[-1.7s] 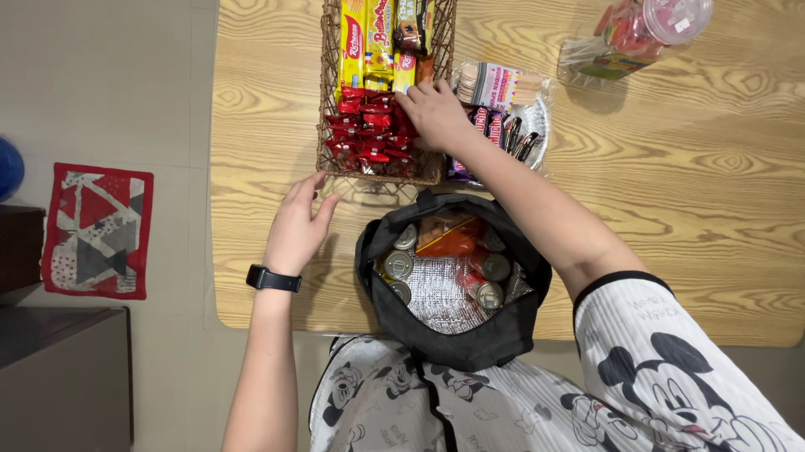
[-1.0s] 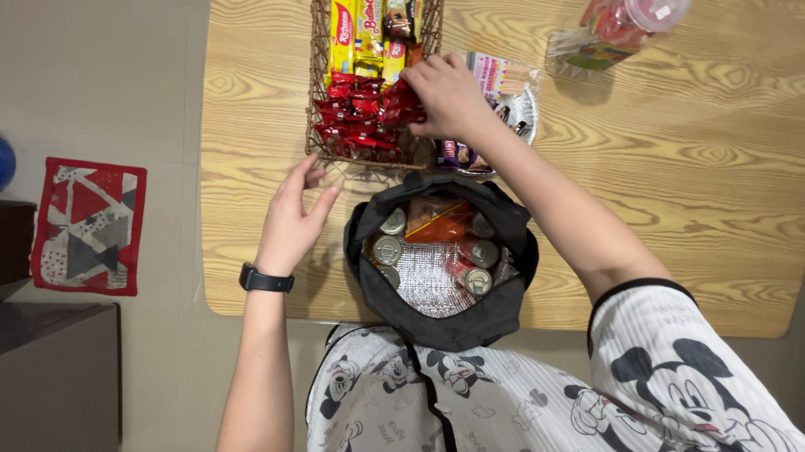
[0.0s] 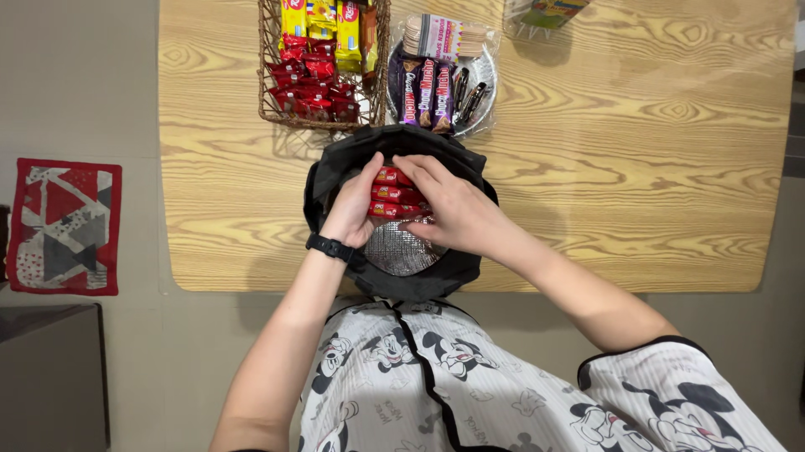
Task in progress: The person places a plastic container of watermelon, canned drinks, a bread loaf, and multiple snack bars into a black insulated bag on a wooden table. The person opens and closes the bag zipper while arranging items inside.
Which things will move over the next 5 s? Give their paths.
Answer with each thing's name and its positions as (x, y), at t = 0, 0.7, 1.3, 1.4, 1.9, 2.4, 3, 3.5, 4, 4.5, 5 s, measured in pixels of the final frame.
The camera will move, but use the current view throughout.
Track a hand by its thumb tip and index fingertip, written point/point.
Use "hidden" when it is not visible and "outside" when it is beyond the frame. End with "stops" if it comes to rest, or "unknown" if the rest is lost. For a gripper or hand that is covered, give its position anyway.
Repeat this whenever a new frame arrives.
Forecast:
bunch of red snack bars: (396, 193) (382, 227) (388, 229) (387, 228) (388, 224) stops
bunch of red snack bars: (345, 104) (345, 104) (345, 104) (345, 104) (345, 104) (345, 104) (343, 99) (408, 163) (389, 253) stops
left hand: (373, 157)/(397, 169) (372, 196)/(361, 181) (381, 237)/(375, 197) (378, 239)/(372, 197) (377, 233)/(377, 200) (376, 237)/(380, 208) (374, 234)/(379, 208) (377, 236)/(378, 206) (379, 234)/(379, 203) (373, 221)/(376, 202) (387, 241)/(385, 203)
right hand: (408, 229)/(397, 158) (394, 247)/(379, 208) (387, 239)/(386, 200) (390, 240)/(388, 202) (391, 242)/(393, 201) (367, 112)/(361, 66) (360, 122)/(360, 86) (440, 190)/(435, 151) (406, 276)/(397, 245) (398, 256)/(384, 243) (416, 231)/(417, 221)

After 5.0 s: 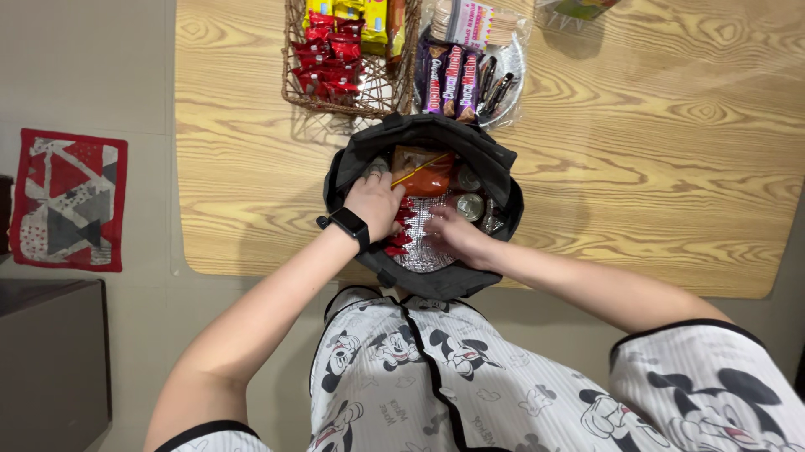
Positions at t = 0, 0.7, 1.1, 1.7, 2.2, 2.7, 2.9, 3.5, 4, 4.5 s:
left hand: (397, 230)/(396, 191) (393, 247)/(396, 196) (394, 244)/(397, 193) (353, 186)/(326, 156) (347, 175)/(336, 167) (351, 174)/(343, 172) (355, 177)/(347, 174) (350, 173)/(342, 168) stops
right hand: (426, 221)/(426, 210) (406, 195)/(385, 207) (409, 190)/(395, 201) (433, 194)/(432, 195) (394, 190)/(371, 170) (382, 191)/(372, 180) (379, 193)/(373, 181) (378, 214)/(358, 206) (371, 208)/(372, 204) (372, 214)/(357, 203)

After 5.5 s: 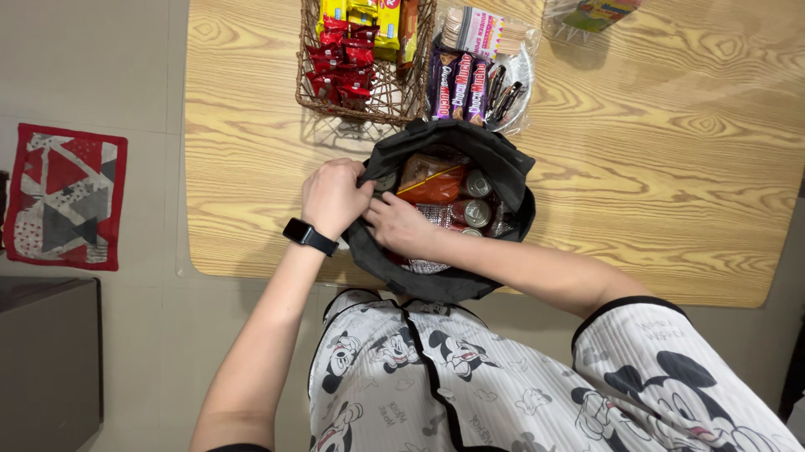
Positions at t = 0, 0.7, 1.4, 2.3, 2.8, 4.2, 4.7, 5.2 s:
left hand: (369, 184)/(361, 177) (375, 175)/(366, 169) (426, 193)/(419, 176) (425, 210)/(444, 162) (425, 210)/(441, 162) (430, 196)/(430, 160) (424, 187)/(422, 159) (334, 102)/(332, 75)
right hand: (376, 234)/(382, 229) (437, 203)/(421, 152) (456, 213)/(466, 169) (455, 243)/(458, 218) (442, 254)/(437, 227) (414, 211)/(390, 224) (424, 200)/(413, 212) (412, 119)/(410, 66)

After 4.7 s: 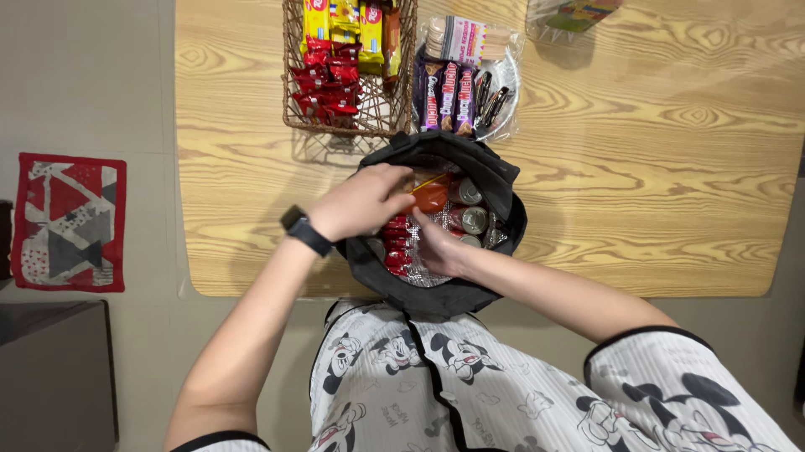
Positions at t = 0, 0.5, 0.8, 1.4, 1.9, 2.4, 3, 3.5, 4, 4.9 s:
bunch of red snack bars: (342, 80) (342, 80) (342, 90) (344, 88) (346, 88) (341, 90) (340, 91) (349, 82) (439, 124) (406, 242)
left hand: (410, 198)/(408, 169) (317, 118)/(314, 90) (328, 124)/(319, 107) (332, 124)/(331, 108) (332, 127)/(331, 115) (334, 132)/(325, 117) (335, 136)/(327, 123) (335, 129)/(321, 115) (322, 117)/(313, 96) (355, 194)/(344, 164)
right hand: (415, 207)/(407, 218) (394, 131)/(389, 79) (363, 133)/(352, 49) (352, 106)/(339, 40) (348, 108)/(343, 44) (348, 120)/(337, 42) (347, 128)/(343, 44) (355, 117)/(352, 32) (448, 181)/(479, 65) (412, 274)/(407, 209)

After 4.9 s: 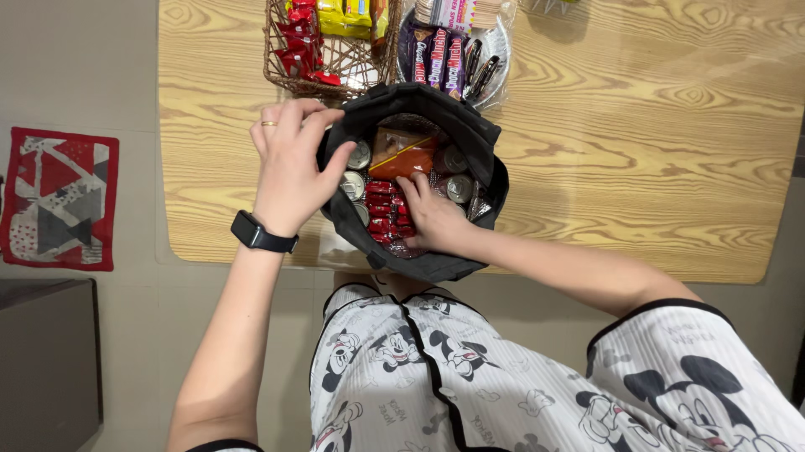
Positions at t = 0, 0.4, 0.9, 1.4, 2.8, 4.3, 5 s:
bunch of red snack bars: (402, 211) (400, 216) (411, 215) (412, 221) stops
bunch of red snack bars: (297, 44) (297, 44) (297, 44) (297, 44) (297, 44) (315, 67) (318, 40)
left hand: (350, 150)/(339, 117) (379, 173)/(371, 135) (405, 198)/(408, 171) (410, 197)/(411, 195) (299, 85)/(291, 54) (308, 104)/(296, 68) (305, 56)/(268, 20)
right hand: (409, 245)/(404, 178) (403, 253)/(394, 177) (436, 206)/(435, 176) (426, 191)/(407, 202) (357, 82)/(354, 55) (328, 112)/(318, 29) (324, 93)/(324, 2)

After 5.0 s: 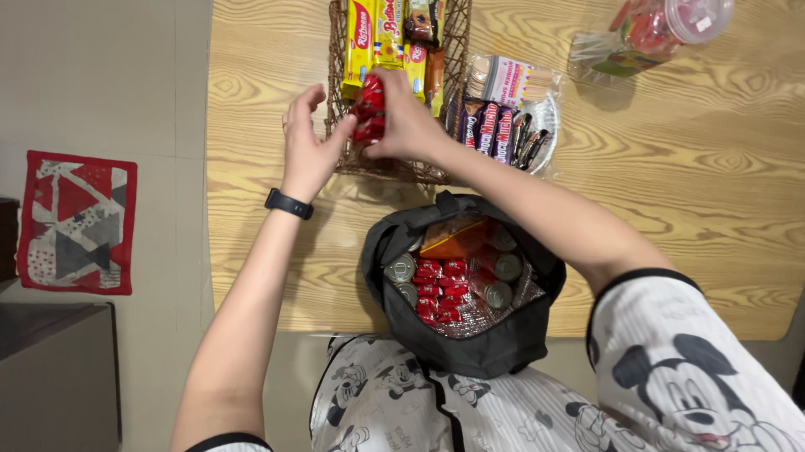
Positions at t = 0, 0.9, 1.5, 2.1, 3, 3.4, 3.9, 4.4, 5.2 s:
bunch of red snack bars: (453, 289) (453, 289) (434, 290) hidden hidden hidden hidden hidden hidden
bunch of red snack bars: (369, 110) (545, 269) (551, 347) (496, 319) (503, 312) (514, 313) (504, 315) (496, 313) (474, 307)
left hand: (352, 121)/(319, 85) (475, 179)/(502, 188) (449, 230)/(450, 234) (434, 320)/(446, 249) (439, 309)/(456, 253) (455, 304)/(457, 288) (443, 316)/(441, 288) (440, 322)/(436, 290) (438, 317)/(446, 280)
right hand: (368, 155)/(375, 69) (494, 284)/(551, 175) (506, 342)/(527, 263) (483, 326)/(481, 259) (491, 328)/(490, 261) (495, 330)/(498, 261) (490, 330)/(491, 265) (477, 324)/(482, 259) (455, 315)/(464, 248)

